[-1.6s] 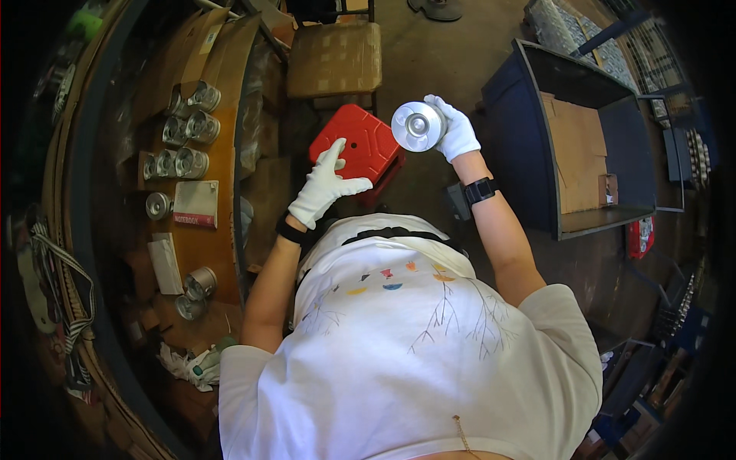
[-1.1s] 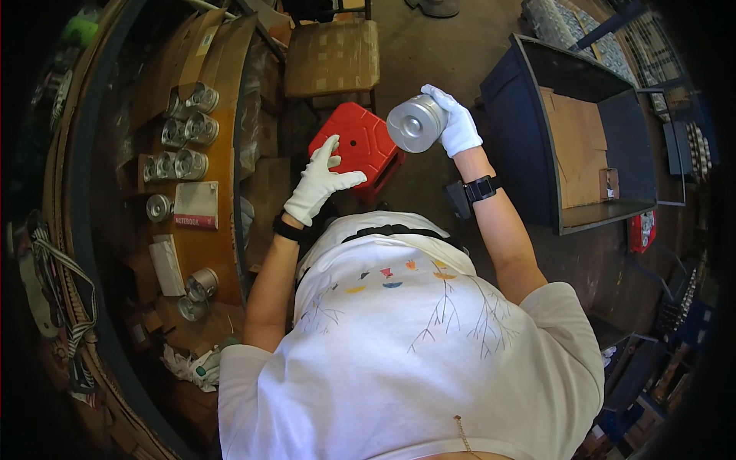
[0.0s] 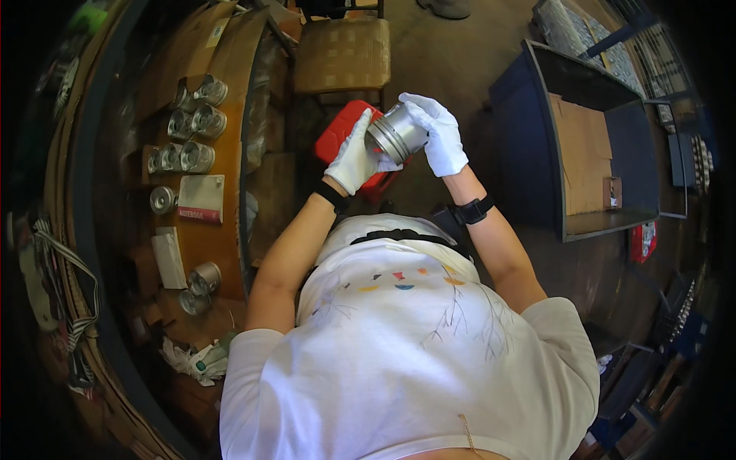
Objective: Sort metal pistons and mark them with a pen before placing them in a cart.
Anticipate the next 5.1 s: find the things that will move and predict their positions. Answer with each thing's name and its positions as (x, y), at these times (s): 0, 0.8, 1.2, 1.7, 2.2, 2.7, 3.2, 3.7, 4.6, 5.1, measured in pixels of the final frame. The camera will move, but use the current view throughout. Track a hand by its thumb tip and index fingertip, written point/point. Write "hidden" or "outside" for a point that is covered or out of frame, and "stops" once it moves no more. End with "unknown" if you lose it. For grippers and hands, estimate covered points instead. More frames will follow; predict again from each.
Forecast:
silver metal piston: (397, 133) (287, 238) (268, 324) (255, 356) (265, 277) (479, 273) (574, 289) (616, 273) (637, 253) (655, 227)
left hand: (367, 111)/(390, 119) (269, 231)/(268, 211) (239, 324)/(249, 309) (229, 345)/(239, 339) (228, 247)/(248, 255) (489, 238)/(481, 252) (594, 263)/(588, 272) (626, 254)/(619, 263) (637, 253)/(638, 257) (656, 231)/(653, 233)
right hand: (411, 107)/(405, 98) (261, 209)/(256, 222) (229, 286)/(223, 286) (223, 287)/(222, 282) (325, 230)/(326, 225) (501, 288)/(496, 281) (553, 325)/(550, 318) (597, 320)/(595, 315) (627, 311)/(625, 306) (648, 275)/(645, 272)

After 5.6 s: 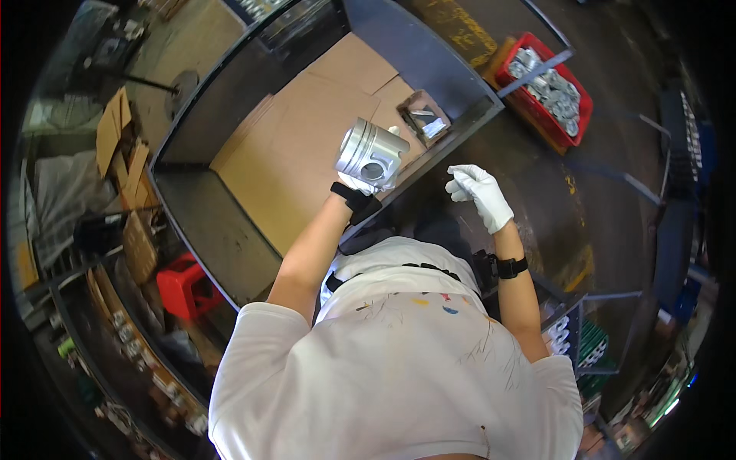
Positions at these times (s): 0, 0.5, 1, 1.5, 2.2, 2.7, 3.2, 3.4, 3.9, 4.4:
silver metal piston: (371, 154) (356, 166) (382, 159) (390, 162) (379, 165) (352, 155) (344, 162) (344, 149) (344, 161) (347, 153)
black marker pen: hidden hidden hidden hidden (402, 104) (385, 108) (373, 109) (341, 127) (340, 120) (346, 110)
black marker cap: hidden hidden hidden hidden (396, 101) (374, 106) (355, 104) (322, 120) (321, 115) (328, 105)
left hand: (390, 149)/(395, 141) (348, 156)/(343, 146) (361, 156)/(361, 157) (368, 162)/(376, 174) (351, 160)/(367, 165) (330, 134)/(340, 148) (327, 133)/(332, 157) (321, 131)/(333, 152) (318, 130)/(332, 150) (321, 126)/(332, 126)
right hand: (457, 173)/(449, 172) (432, 109)/(431, 114) (429, 124)/(419, 119) (421, 133)/(424, 130) (410, 110)/(413, 113) (399, 111)/(397, 117) (379, 135)/(379, 123) (349, 170)/(353, 128) (345, 154)/(358, 139) (350, 131)/(353, 130)

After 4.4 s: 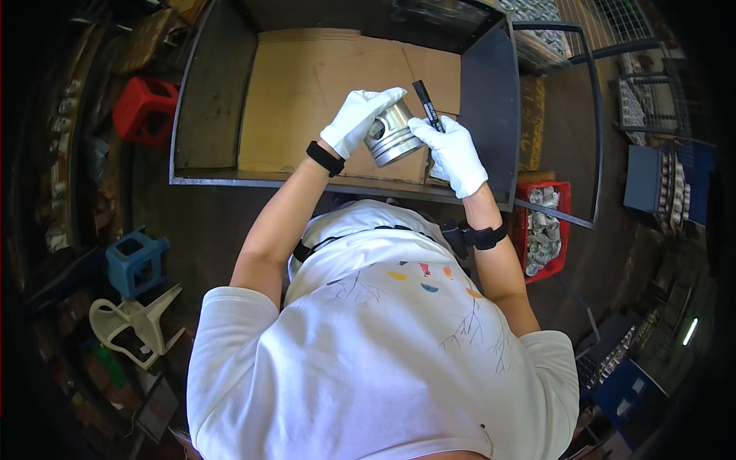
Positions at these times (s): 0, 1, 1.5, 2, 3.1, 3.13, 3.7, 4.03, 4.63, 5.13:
silver metal piston: (392, 135) (391, 141) (384, 145) (391, 162) (358, 113) (359, 114) (353, 120) (418, 168) (532, 263) hidden
black marker pen: (428, 107) (441, 106) (439, 106) (426, 118) (409, 110) (409, 111) (425, 137) (472, 168) (548, 258) (515, 236)
black marker cap: (420, 90) (437, 89) (437, 90) (409, 121) hidden hidden hidden hidden (425, 160) (401, 187)
left hand: (397, 97)/(401, 105) (385, 98)/(389, 97) (381, 94)/(397, 110) (430, 101)/(411, 141) (331, 83)/(345, 88) (333, 81)/(346, 87) (338, 91)/(351, 95) (433, 143)/(437, 160) (435, 147)/(430, 163) (408, 171)/(408, 186)
right hand: (414, 124)/(414, 125) (427, 124)/(424, 123) (419, 131)/(417, 129) (447, 115)/(448, 108) (418, 130)/(437, 132) (417, 128)/(437, 130) (424, 148)/(438, 155) (465, 173)/(453, 182) (541, 259)/(536, 263) (509, 244)/(509, 248)

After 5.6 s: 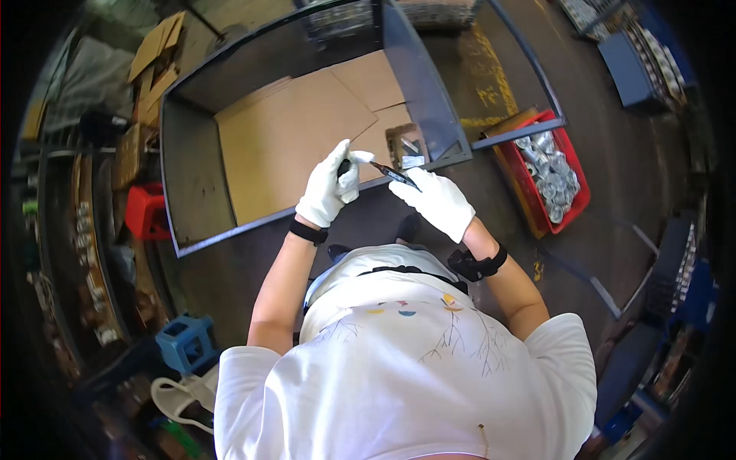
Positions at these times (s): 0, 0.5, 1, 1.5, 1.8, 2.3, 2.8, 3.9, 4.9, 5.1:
black marker pen: (394, 175) (300, 229) (314, 225) hidden hidden hidden hidden hidden hidden hidden
black marker cap: (344, 168) (292, 230) hidden hidden hidden hidden hidden hidden hidden hidden
left hand: (343, 141)/(369, 161) (291, 212)/(298, 227) (298, 213)/(293, 209) (261, 243)/(263, 241) (241, 276)/(246, 273) (193, 343)/(198, 339) (148, 349)/(151, 346) (42, 304)/(39, 299) (45, 322)/(45, 324) (57, 300)/(56, 298)
right hand: (400, 198)/(399, 189) (301, 240)/(314, 229) (314, 234)/(323, 238) (349, 181)/(359, 187) (277, 216)/(286, 216) (163, 281)/(171, 276) (90, 269)/(95, 268) (33, 250)/(33, 260) (27, 265)/(28, 264) (46, 272)/(45, 270)

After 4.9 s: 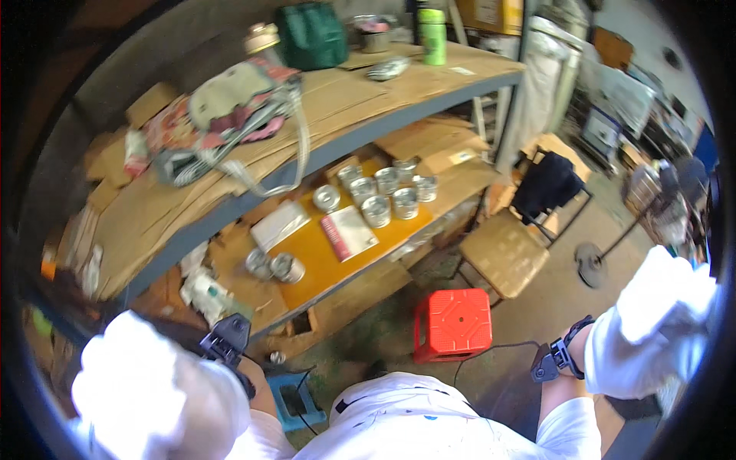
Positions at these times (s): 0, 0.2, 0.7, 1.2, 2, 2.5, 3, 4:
white work glove: hidden hidden (390, 350) (453, 363) outside outside outside outside
left hand: (147, 389)/(116, 346) (307, 342)/(303, 320) (412, 325)/(430, 314) (476, 364)/(495, 362) (392, 392)/(398, 391) (331, 399)/(331, 399) (351, 408)/(364, 403) (346, 396)/(364, 392)

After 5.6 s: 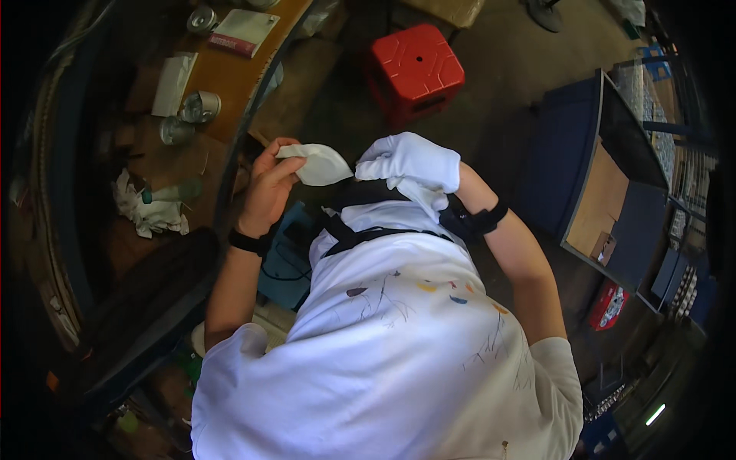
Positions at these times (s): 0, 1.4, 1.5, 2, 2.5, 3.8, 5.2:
white work glove: (421, 193) (571, 333) (571, 333) (570, 330) (567, 322) (546, 326) (568, 314)
right hand: (368, 178)/(362, 167) (612, 325)/(609, 311) (608, 336)/(605, 327) (617, 319)/(604, 313) (617, 318)/(604, 311) (608, 322)/(592, 320) (602, 296)/(587, 289)

